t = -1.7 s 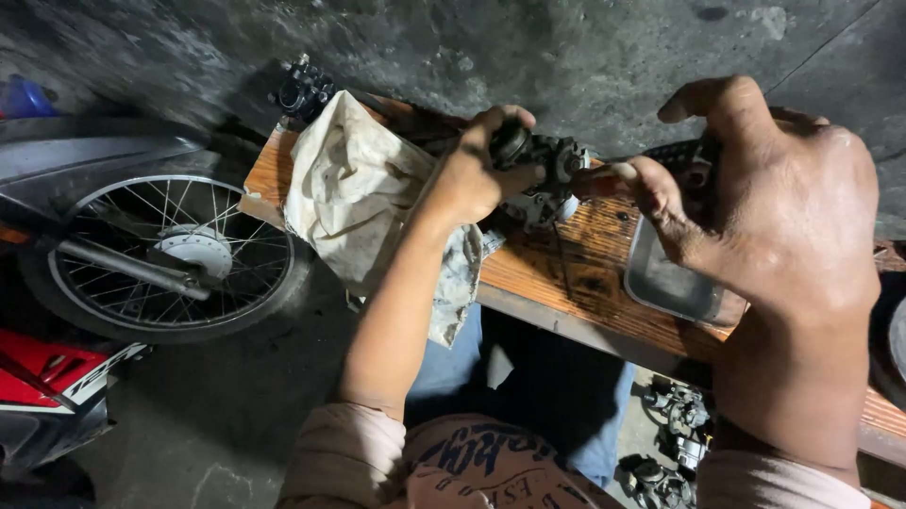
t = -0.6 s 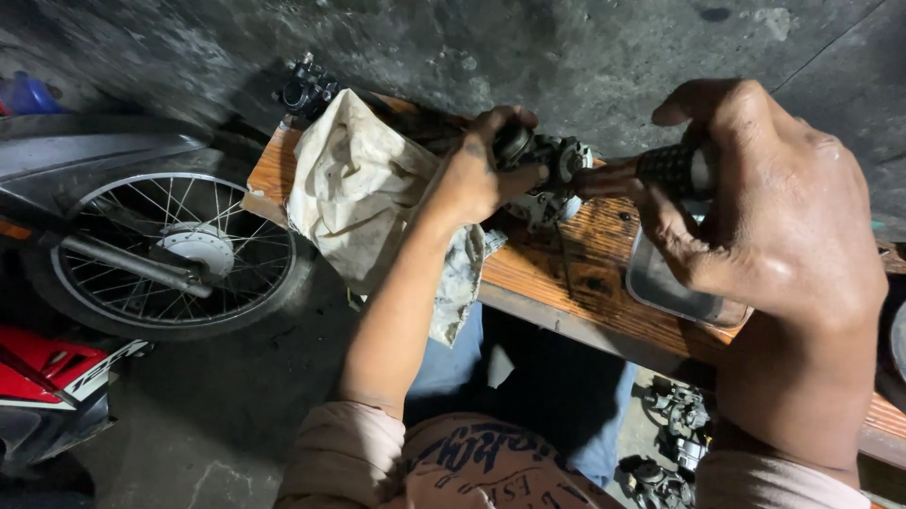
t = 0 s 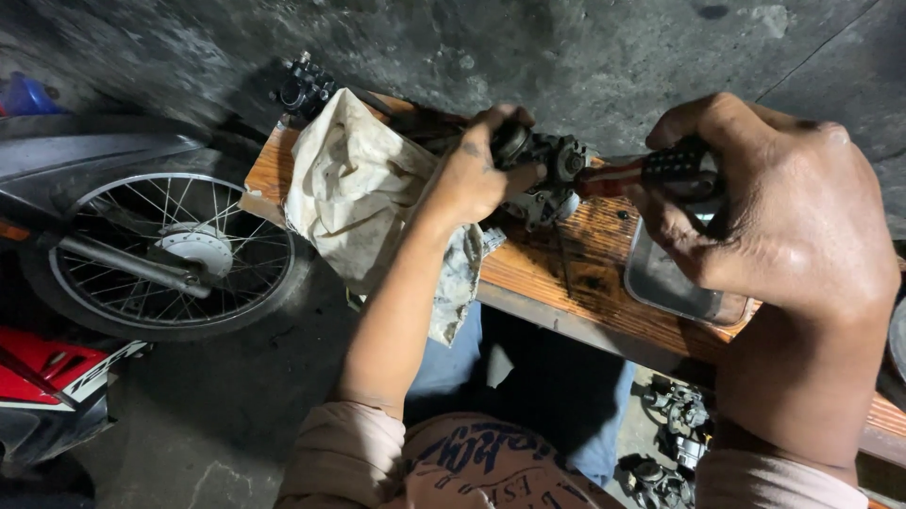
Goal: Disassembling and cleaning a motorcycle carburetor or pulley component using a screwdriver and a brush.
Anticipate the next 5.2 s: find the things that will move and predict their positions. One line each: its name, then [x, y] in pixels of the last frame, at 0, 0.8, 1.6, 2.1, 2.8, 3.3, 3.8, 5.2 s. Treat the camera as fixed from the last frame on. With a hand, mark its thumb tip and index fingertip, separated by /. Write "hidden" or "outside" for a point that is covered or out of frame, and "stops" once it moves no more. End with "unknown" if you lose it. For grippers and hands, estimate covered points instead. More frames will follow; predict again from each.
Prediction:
screwdriver with stars-and-stripes handle: [646, 174] [648, 176] [656, 187] [668, 149] [658, 148] [655, 154] [657, 147] [665, 141]
left hand: [544, 173]/[535, 129] [538, 176]/[533, 125] [541, 176]/[530, 124] [503, 194]/[496, 117] [533, 179]/[496, 119] [546, 174]/[504, 111] [541, 175]/[537, 124] [531, 182]/[534, 130]
right hand: [675, 214]/[681, 133] [661, 220]/[681, 137] [646, 221]/[686, 147] [684, 170]/[713, 107] [675, 167]/[707, 106] [663, 178]/[702, 110] [649, 143]/[725, 97] [647, 145]/[719, 93]

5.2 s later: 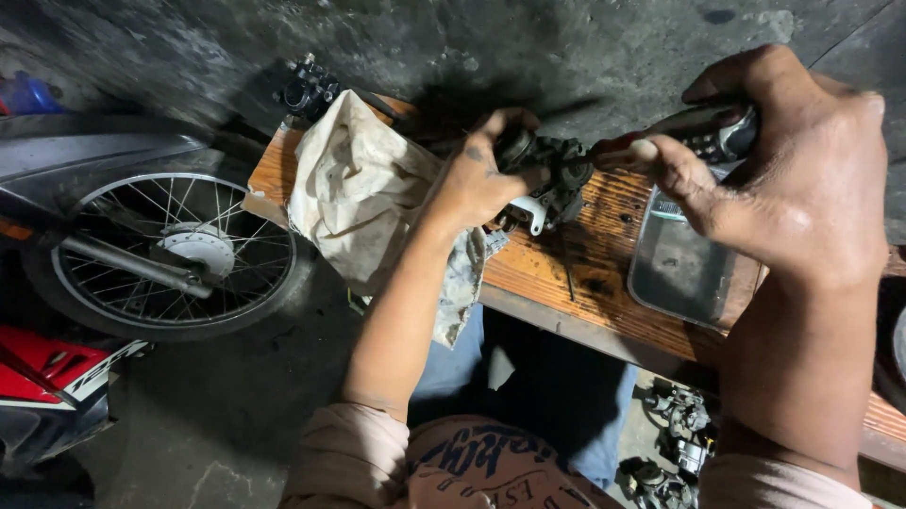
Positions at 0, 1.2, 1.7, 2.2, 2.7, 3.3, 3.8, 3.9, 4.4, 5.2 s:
screwdriver with stars-and-stripes handle: [665, 140] [633, 166] [636, 164] [656, 147] [662, 143] [662, 149] [654, 156] [651, 159] [659, 145] [638, 168]
left hand: [532, 181]/[536, 130] [544, 182]/[535, 125] [542, 189]/[535, 126] [540, 189]/[528, 114] [539, 190]/[533, 125] [541, 188]/[529, 118] [543, 187]/[534, 121] [546, 186]/[535, 121] [535, 189]/[513, 122] [543, 184]/[537, 128]
right hand: [648, 143]/[719, 92] [647, 186]/[656, 137] [649, 188]/[668, 141] [665, 162]/[690, 128] [677, 149]/[695, 117] [667, 154]/[698, 124] [648, 175]/[682, 135] [655, 181]/[681, 138] [659, 155]/[706, 106] [658, 185]/[665, 141]

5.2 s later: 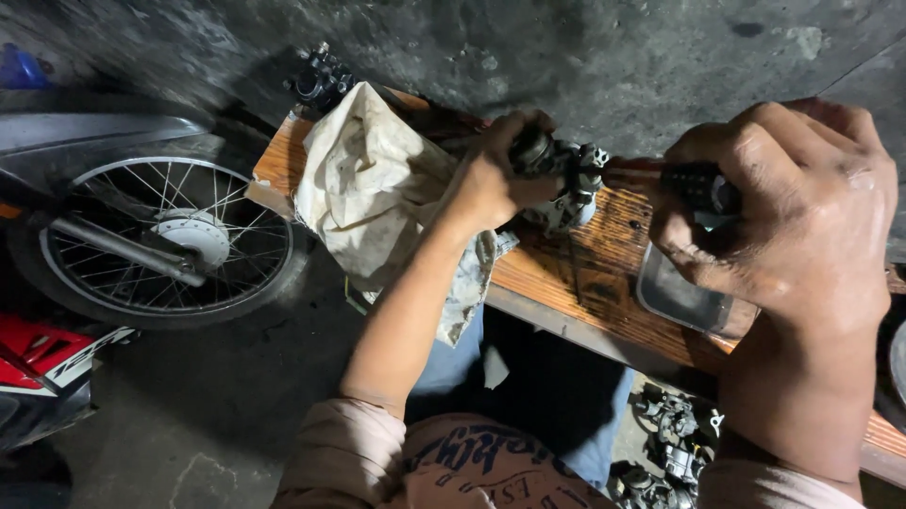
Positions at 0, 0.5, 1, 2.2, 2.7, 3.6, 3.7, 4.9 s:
screwdriver with stars-and-stripes handle: [662, 177] [678, 140] [688, 111] [679, 128] [672, 137] [672, 135] [675, 131] [669, 127]
left hand: [559, 187]/[557, 130] [553, 192]/[544, 125] [555, 184]/[571, 146] [553, 191]/[555, 130] [544, 198]/[555, 137] [556, 193]/[561, 146] stops
right hand: [680, 195]/[692, 151] [664, 121]/[744, 84] [697, 107]/[765, 54] [706, 169]/[739, 95] [683, 163]/[725, 94] [657, 134]/[733, 83] [705, 158]/[717, 80] [685, 145]/[720, 85]

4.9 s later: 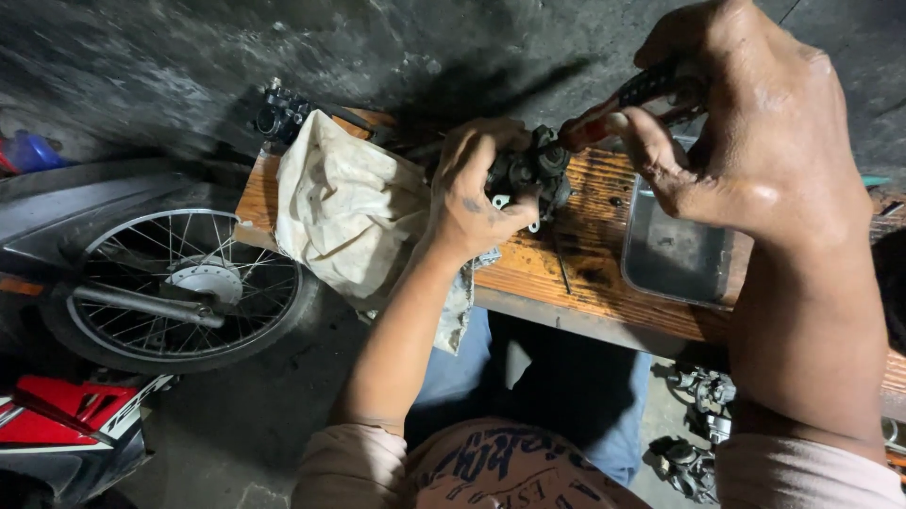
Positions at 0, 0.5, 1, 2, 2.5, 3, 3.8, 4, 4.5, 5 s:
screwdriver with stars-and-stripes handle: [623, 106] [626, 111] [628, 107] [634, 137] [630, 137] [631, 146] [629, 159] [629, 162] [631, 153] [635, 149]
left hand: [526, 188]/[520, 139] [529, 185]/[521, 139] [527, 186]/[519, 136] [538, 196]/[522, 142] [543, 192]/[523, 144] [546, 190]/[524, 141] [545, 196]/[526, 143] [548, 195]/[527, 142] [554, 200]/[524, 139] [553, 206]/[494, 144]
right hand: [644, 122]/[666, 54] [612, 102]/[675, 62] [590, 116]/[677, 55] [626, 143]/[667, 75] [628, 138]/[667, 75] [642, 167]/[670, 114] [656, 182]/[681, 119] [655, 182]/[678, 125] [655, 173]/[697, 117] [643, 177]/[684, 102]

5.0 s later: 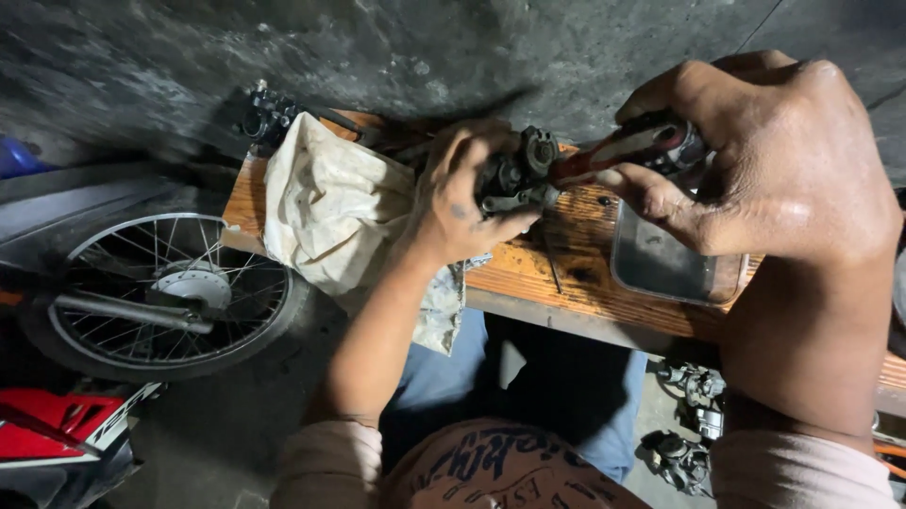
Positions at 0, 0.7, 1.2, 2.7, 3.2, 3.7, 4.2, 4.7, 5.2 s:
silver metal carburetor body: [514, 178] [525, 161] [563, 153] [602, 176] [569, 169] [572, 169] [569, 164] stops
screwdriver with stars-and-stripes handle: [617, 151] [782, 87] [766, 119] [691, 114] [662, 116] [706, 113] [679, 115] [672, 115] [582, 193]
black and silver choke assembly with wire: [538, 151] [559, 132] hidden [529, 201] stops
left hand: [540, 208]/[481, 146] [486, 176]/[528, 119] [555, 122]/[562, 73] [606, 141]/[590, 120] [581, 137]/[563, 97] [582, 135]/[568, 102] [574, 123]/[561, 99] [571, 124]/[560, 96] [566, 128]/[554, 99]
right hand: [625, 179]/[663, 106] [815, 107]/[867, 49] [781, 148]/[819, 122] [731, 141]/[762, 104] [705, 149]/[729, 113] [753, 134]/[811, 84] [706, 137]/[752, 87] [705, 143]/[757, 89] [648, 249]/[625, 217]

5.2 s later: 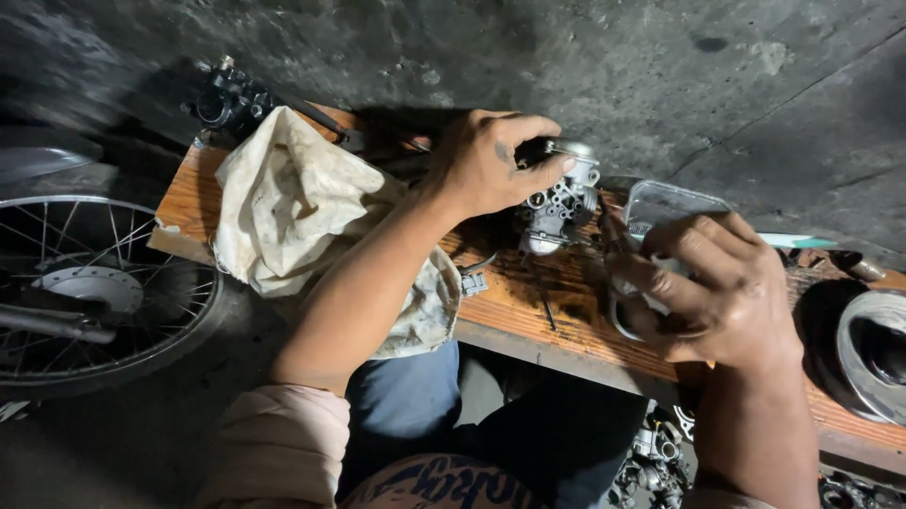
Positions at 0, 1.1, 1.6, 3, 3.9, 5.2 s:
silver metal carburetor body: [559, 198] [547, 194] [546, 196] [570, 150] stops
screwdriver with stars-and-stripes handle: [619, 254] [592, 298] stops
black and silver choke assembly with wire: [507, 228] [507, 228] [496, 229] [579, 229] [580, 219] [581, 217]
left hand: [565, 163]/[555, 131] [548, 157]/[536, 134] [551, 148]/[534, 144] [587, 259]/[627, 204] [599, 255]/[620, 173] [598, 249]/[628, 165]
right hand: [632, 295]/[617, 263] [536, 318]/[538, 287] [472, 299]/[468, 275] [602, 249]/[632, 215] [640, 228]/[622, 211] [640, 229]/[622, 210]

